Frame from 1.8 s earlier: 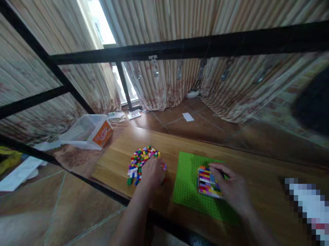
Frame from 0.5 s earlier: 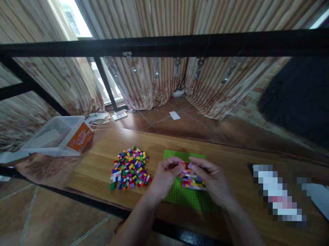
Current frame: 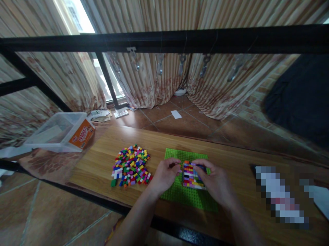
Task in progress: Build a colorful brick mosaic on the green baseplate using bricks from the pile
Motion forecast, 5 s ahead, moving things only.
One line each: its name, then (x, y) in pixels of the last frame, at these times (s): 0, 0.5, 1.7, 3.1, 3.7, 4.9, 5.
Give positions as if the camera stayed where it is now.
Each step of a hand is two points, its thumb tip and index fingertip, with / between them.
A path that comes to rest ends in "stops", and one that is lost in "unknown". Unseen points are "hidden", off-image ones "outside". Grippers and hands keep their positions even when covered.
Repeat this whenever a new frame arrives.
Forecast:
small orange brick: hidden hidden hidden (178, 156) (181, 166) (182, 160) (182, 160)
small lilac brick: (192, 163) (186, 164) (185, 163) hidden hidden hidden hidden
left hand: (182, 166)/(184, 164) (183, 171)/(190, 171) (180, 166)/(185, 163) (181, 158)/(182, 156) (182, 169)/(189, 167) (186, 162)/(186, 160) (187, 162)/(186, 160)
right hand: (193, 165)/(190, 165) (188, 164)/(186, 163) (186, 162)/(185, 162) (200, 160)/(198, 162) (192, 161)/(188, 164) (192, 163)/(190, 161) (187, 165)/(186, 163)

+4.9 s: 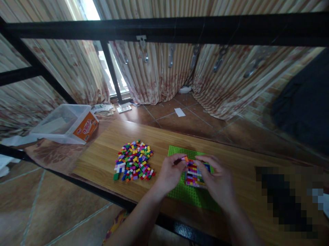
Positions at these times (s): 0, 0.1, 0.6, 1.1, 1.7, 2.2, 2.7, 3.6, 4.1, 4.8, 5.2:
small orange brick: (186, 159) (186, 158) (188, 159) (195, 164) hidden hidden hidden (196, 163) (204, 160) (195, 163) (196, 164)
small pink brick: (183, 159) (183, 158) (185, 160) (182, 160) (183, 164) hidden hidden (191, 164) (184, 159) stops
left hand: (190, 161)/(190, 158) (192, 160)/(190, 158) (193, 162)/(191, 162) (185, 161)/(187, 163) (184, 166)/(190, 166) (184, 166)/(190, 167) (184, 166)/(190, 165) (196, 167)/(194, 169) (188, 161)/(187, 164) (185, 163)/(187, 165) (185, 163)/(187, 166)
right hand: (197, 162)/(194, 160) (192, 164)/(190, 162) (193, 164)/(191, 164) (196, 165)/(195, 166) (195, 164)/(196, 163) (195, 159)/(193, 161) (193, 160)/(191, 162) (194, 165)/(192, 165) (204, 161)/(201, 156) (198, 162)/(197, 163) (198, 165)/(197, 164)

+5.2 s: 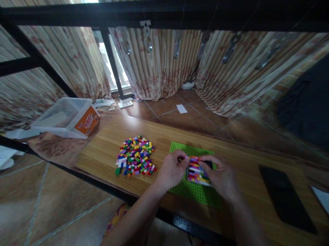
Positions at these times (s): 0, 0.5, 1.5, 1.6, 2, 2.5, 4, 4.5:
right hand: (200, 161)/(199, 160) (200, 161)/(197, 158) (195, 162)/(195, 159) (195, 162)/(195, 159) (194, 163)/(194, 159) (193, 160)/(190, 156) (200, 159)/(197, 159) (198, 160)/(194, 160)

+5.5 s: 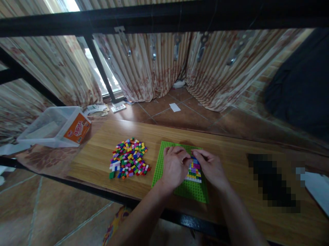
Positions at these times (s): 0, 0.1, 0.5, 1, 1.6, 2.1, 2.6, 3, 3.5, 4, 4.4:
left hand: (190, 160)/(191, 160) (190, 160)/(190, 160) (189, 160)/(189, 158) (187, 160)/(190, 158) (188, 159)/(190, 156) (185, 161)/(189, 154) (179, 159)/(187, 152) (183, 159)/(190, 161) (184, 157)/(191, 159) (187, 156)/(191, 158) (187, 157)/(191, 160)
right hand: (193, 152)/(189, 152) (192, 153)/(189, 153) (189, 156)/(188, 155) (190, 156)/(187, 156) (189, 156)/(186, 155) (193, 156)/(190, 155) (190, 160)/(188, 160) (192, 159)/(189, 160) (188, 159)/(189, 156) stops

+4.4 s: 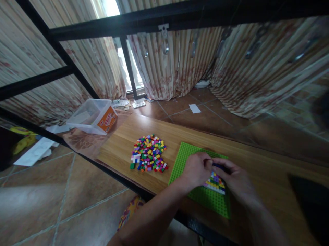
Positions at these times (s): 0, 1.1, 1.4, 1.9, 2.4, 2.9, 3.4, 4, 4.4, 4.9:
dark green brick: (133, 166) (133, 166) (133, 166) (133, 166) (168, 163) (210, 159) (219, 164) hidden hidden hidden
left hand: (210, 163)/(215, 167) (188, 147)/(202, 148) (190, 154)/(208, 156) (170, 143)/(187, 147) (156, 136)/(166, 132) (214, 157)/(211, 159) (224, 163)/(221, 165) (206, 150)/(202, 154) (207, 152)/(203, 155) (209, 153)/(205, 156)

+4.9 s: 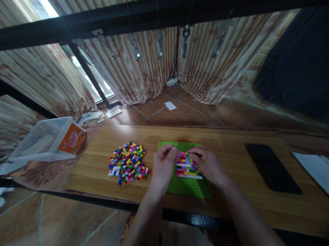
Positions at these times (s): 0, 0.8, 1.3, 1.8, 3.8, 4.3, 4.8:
dark green brick: hidden (188, 152) (195, 154) (191, 153) hidden hidden hidden
left hand: (179, 147)/(177, 151) (191, 153)/(189, 153) (174, 150)/(177, 147) (178, 155)/(181, 151) (117, 151)/(130, 142) (132, 147)/(145, 146) (125, 142)/(133, 143)
right hand: (190, 153)/(186, 155) (189, 155)/(187, 153) (196, 156)/(194, 158) (191, 155)/(191, 153) (119, 153)/(117, 149) unknown

